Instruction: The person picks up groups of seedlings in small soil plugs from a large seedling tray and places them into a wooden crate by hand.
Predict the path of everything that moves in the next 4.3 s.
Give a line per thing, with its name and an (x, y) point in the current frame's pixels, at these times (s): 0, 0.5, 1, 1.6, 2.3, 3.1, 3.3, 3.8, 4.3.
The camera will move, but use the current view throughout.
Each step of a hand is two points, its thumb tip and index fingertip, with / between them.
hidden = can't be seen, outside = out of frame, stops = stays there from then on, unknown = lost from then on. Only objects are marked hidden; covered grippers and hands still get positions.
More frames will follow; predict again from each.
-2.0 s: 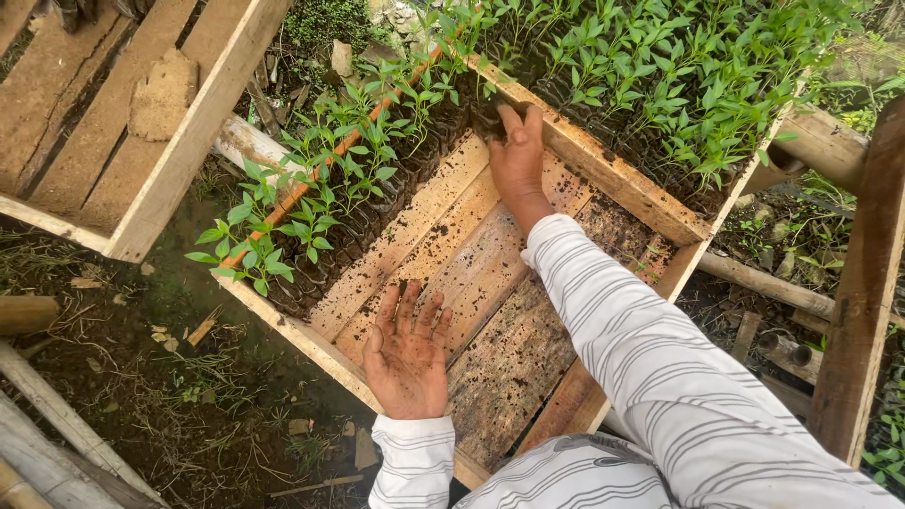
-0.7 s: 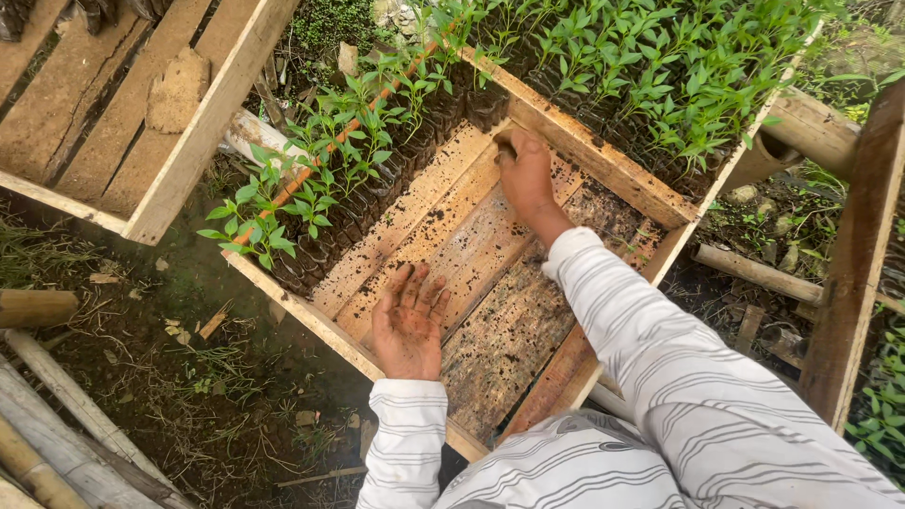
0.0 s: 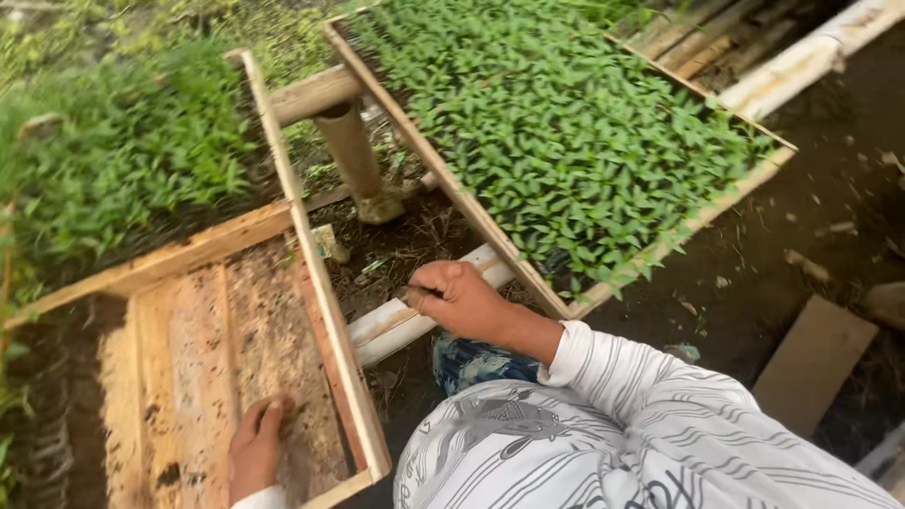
bunch of seedlings in soil plugs: hidden hidden (735, 128) (735, 128) (731, 112) (844, 69) (807, 94) (527, 249) (282, 497)
right hand: (401, 293)/(431, 305) (753, 70)/(742, 66) (739, 101)/(698, 97) (736, 167)/(678, 135) (736, 131)/(670, 110) (821, 124)/(722, 99) (781, 129)/(688, 139) (498, 66)/(461, 61) (296, 414)/(291, 381)

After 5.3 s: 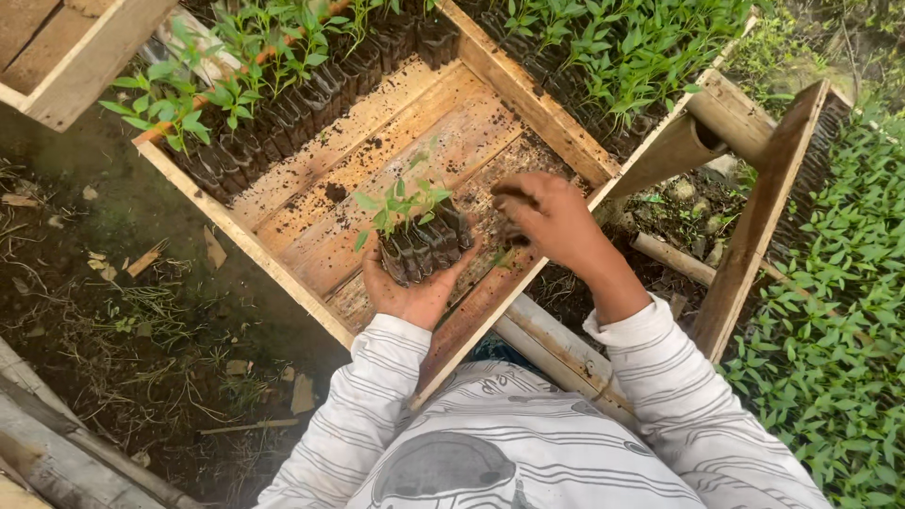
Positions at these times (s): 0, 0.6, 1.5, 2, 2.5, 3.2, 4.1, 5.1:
bunch of seedlings in soil plugs: (424, 243) (393, 229) (357, 199) (352, 194) (353, 191) (350, 186) (417, 64) (409, 73)
small cluster of seedling plugs: hidden (432, 199) (427, 56) (433, 48) stops
left hand: (376, 232)/(439, 223) (350, 234)/(384, 212) (325, 205)/(352, 179) (317, 194)/(342, 173) (333, 191)/(352, 172) (326, 199)/(347, 172) (331, 185)/(353, 164) (380, 191)/(403, 175)
right hand: (498, 209)/(493, 194) (427, 211)/(430, 194) (412, 67)/(422, 44) (390, 82)/(385, 80) (353, 182)/(361, 160) (336, 221)/(348, 169) (423, 95)/(446, 58) (568, 180)/(559, 167)

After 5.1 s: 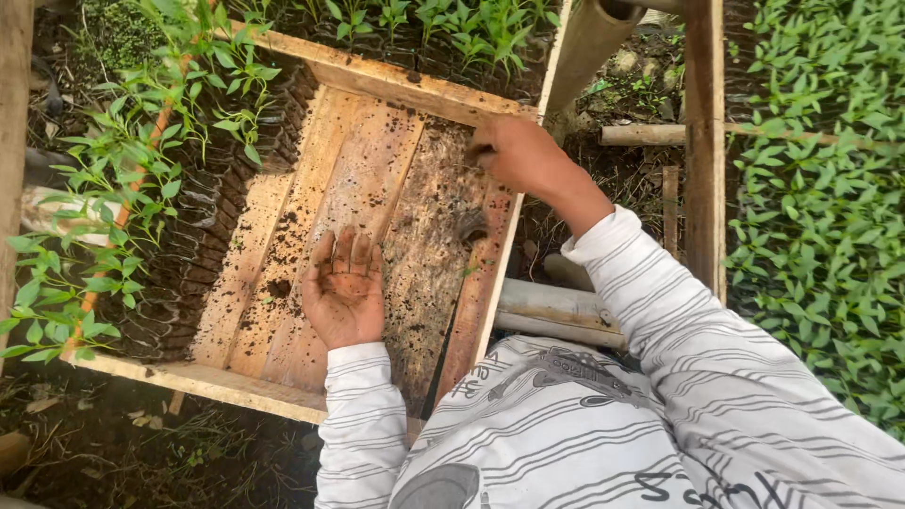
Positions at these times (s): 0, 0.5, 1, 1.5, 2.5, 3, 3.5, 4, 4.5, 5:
single seedling in soil plug: (471, 226) (455, 246) (416, 257) (419, 257) (512, 354) (796, 468) outside outside outside hidden
left hand: (313, 266)/(328, 237) (432, 281)/(431, 232) (439, 262)/(422, 237) (440, 260)/(430, 239) (487, 347)/(488, 333) unknown
right hand: (483, 161)/(469, 151) (463, 236)/(455, 213) (475, 158)/(460, 145) (521, 169)/(492, 163) (533, 383)/(528, 362) unknown

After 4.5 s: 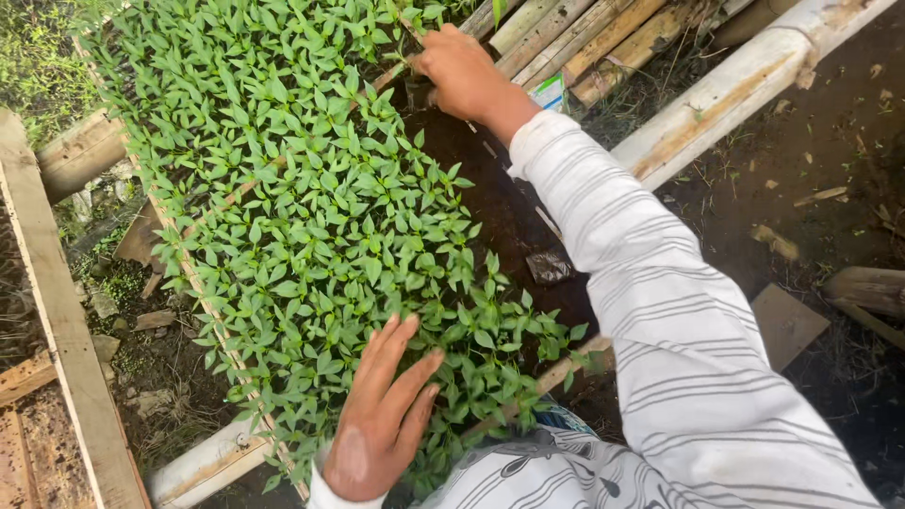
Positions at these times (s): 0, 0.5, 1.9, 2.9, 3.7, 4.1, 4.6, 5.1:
single wrapped soil plug: (547, 266) (547, 266) (429, 89) hidden hidden hidden hidden hidden
bunch of seedlings in soil plugs: hidden hidden hidden (452, 201) (482, 201) (481, 200) outside outside
left hand: (432, 389)/(438, 352) (374, 403)/(373, 370) (353, 414)/(354, 384) (349, 497)/(346, 473) outside outside (298, 502)/(399, 462) outside
right hand: (433, 100)/(434, 91) (465, 117)/(453, 109) (469, 111)/(457, 106) (460, 230)/(453, 179) (472, 222)/(453, 179) (508, 219)/(483, 171) outside outside

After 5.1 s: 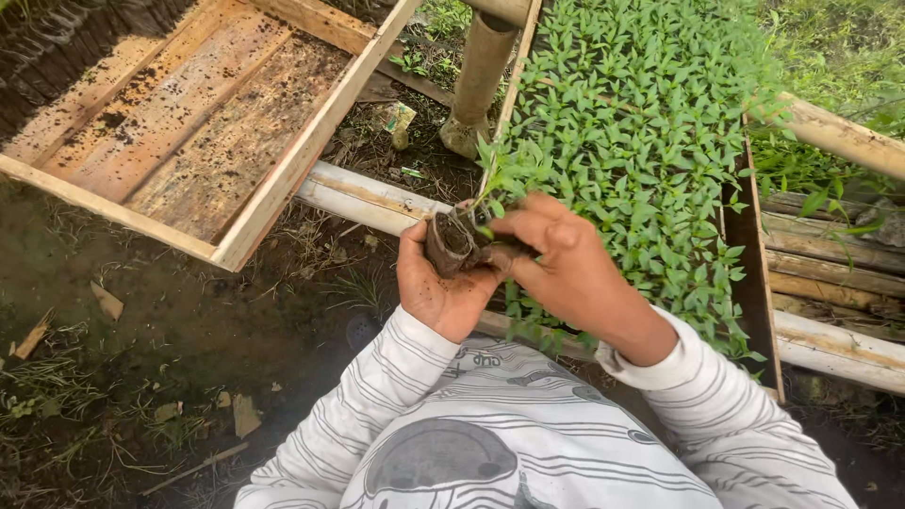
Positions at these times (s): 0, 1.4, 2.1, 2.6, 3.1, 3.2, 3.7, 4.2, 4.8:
bunch of seedlings in soil plugs: (461, 240) (154, 187) (102, 114) (83, 75) (88, 14) (84, 12) (128, 32) (116, 30) hidden
single wrapped soil plug: hidden hidden hidden hidden hidden hidden hidden (181, 96) (276, 91)
left hand: (424, 215)/(460, 213) (113, 193)/(161, 161) (81, 131)/(102, 110) (65, 97)/(77, 80) (14, 34)/(43, 42) (29, 32)/(61, 42) (79, 63)/(110, 62) (40, 44)/(80, 48) (206, 96)/(221, 77)
right hand: (491, 250)/(491, 225) (153, 151)/(155, 143) (85, 94)/(95, 80) (16, 69)/(60, 42) (67, 32)/outside (78, 31)/outside (170, 39)/(168, 21) (149, 61)/(130, 52) (245, 76)/(243, 52)

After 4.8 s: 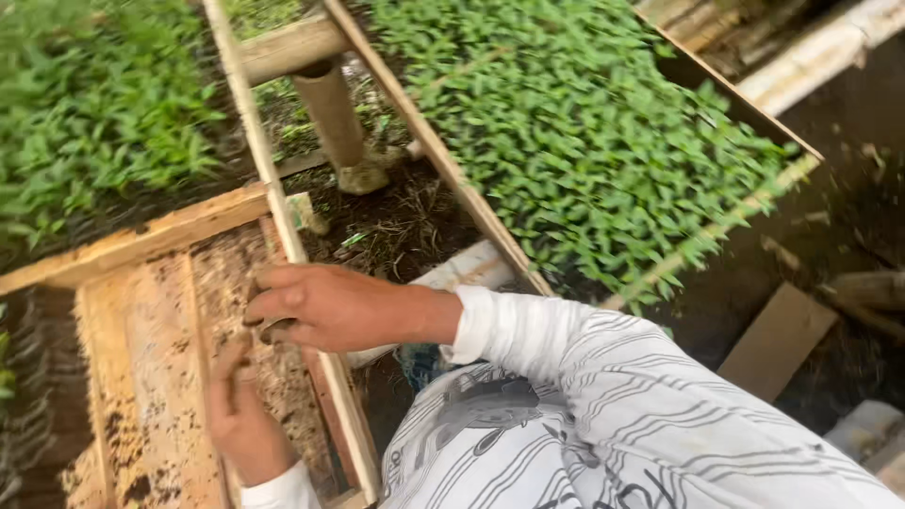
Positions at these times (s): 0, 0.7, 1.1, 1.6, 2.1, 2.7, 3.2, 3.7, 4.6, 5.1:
single wrapped soil plug: (266, 311) (806, 119) (630, 129) (630, 129) (630, 129) (630, 129) (630, 129) hidden hidden hidden
bunch of seedlings in soil plugs: hidden hidden (676, 52) (601, 70) (633, 55) (638, 52) (760, 10) (729, 144) (575, 349) (424, 453)
thin green sprout: hidden hidden hidden hidden hidden hidden hidden (661, 85) (547, 303) outside
left hand: (243, 381)/(237, 354) (386, 366)/(370, 350) (409, 353)/(399, 344) (506, 376)/(485, 379) (578, 318)/(545, 313) (703, 166)/(691, 152) (743, 105)/(761, 99) (678, 139)/(687, 120) (522, 357)/(496, 316) (399, 503)/(381, 434)
right hand: (276, 340)/(253, 323) (852, 124)/(860, 94) (724, 92)/(696, 79) (616, 104)/(591, 83) (650, 95)/(609, 56) (649, 96)/(615, 51) (780, 51)/outside (787, 71)/(743, 30) (582, 307)/(562, 303) outside

